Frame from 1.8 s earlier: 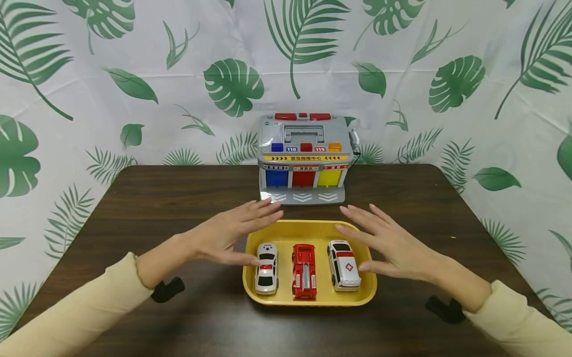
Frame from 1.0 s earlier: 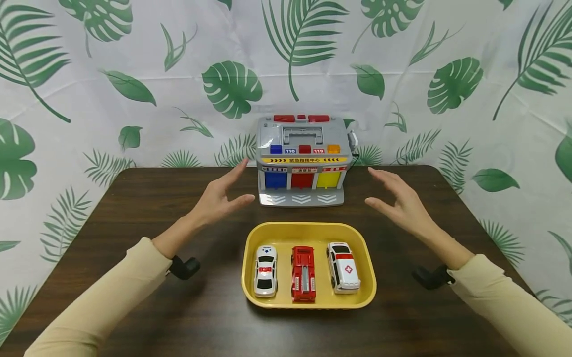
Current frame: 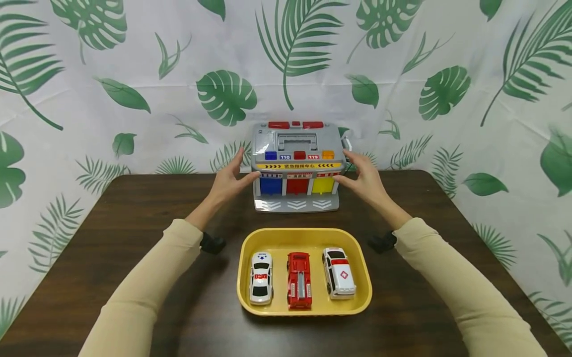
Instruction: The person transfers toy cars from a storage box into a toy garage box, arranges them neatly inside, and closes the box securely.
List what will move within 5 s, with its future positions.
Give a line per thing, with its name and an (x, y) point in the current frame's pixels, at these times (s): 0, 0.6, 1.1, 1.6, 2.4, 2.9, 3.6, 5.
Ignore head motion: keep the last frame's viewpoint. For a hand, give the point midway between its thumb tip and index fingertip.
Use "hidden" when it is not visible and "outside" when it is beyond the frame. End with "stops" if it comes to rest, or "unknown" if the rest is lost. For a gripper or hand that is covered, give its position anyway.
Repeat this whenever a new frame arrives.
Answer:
right hand: (341, 165) (331, 161) (331, 164) (331, 163) (331, 163) (332, 162) (353, 207) (334, 270)

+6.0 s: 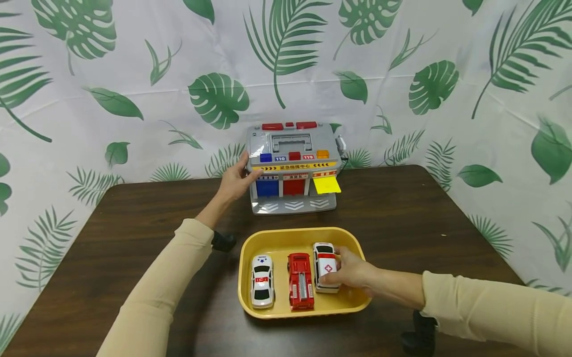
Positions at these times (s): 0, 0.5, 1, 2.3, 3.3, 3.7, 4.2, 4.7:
white toy ambulance: (326, 268) (324, 267) (323, 267) (321, 266) (321, 255) (325, 238) (354, 189) (360, 192)
right hand: (328, 266) (326, 267) (326, 267) (324, 269) (326, 259) (332, 241) (359, 196) (365, 196)

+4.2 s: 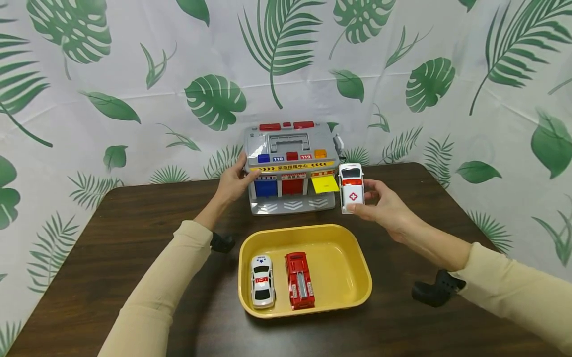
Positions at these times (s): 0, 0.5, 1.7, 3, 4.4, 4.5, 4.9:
white toy ambulance: (352, 188) (359, 191) (328, 202) (323, 201) hidden hidden hidden
right hand: (357, 195) (363, 195) (334, 200) (330, 200) (337, 184) (342, 179) (339, 178)

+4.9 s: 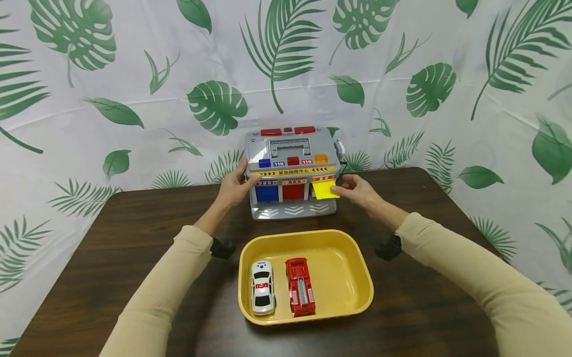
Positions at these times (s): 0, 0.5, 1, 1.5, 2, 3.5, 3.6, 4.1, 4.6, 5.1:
right hand: (340, 182) (336, 188) (331, 190) stops

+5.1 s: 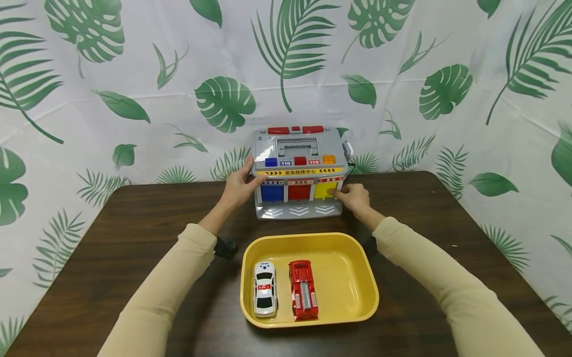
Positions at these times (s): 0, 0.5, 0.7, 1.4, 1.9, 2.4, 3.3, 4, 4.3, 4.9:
right hand: (337, 193) (355, 177) (357, 160) (312, 167) (304, 168) stops

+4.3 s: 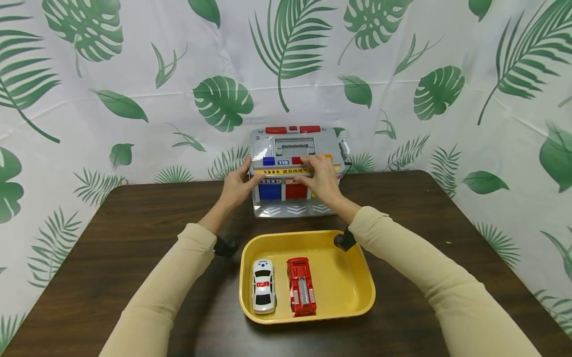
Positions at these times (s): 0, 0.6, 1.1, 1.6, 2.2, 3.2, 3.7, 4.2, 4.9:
right hand: (300, 169) (300, 168) (300, 168) (303, 169) (313, 198) (311, 269) (306, 277) (305, 281) (305, 283)

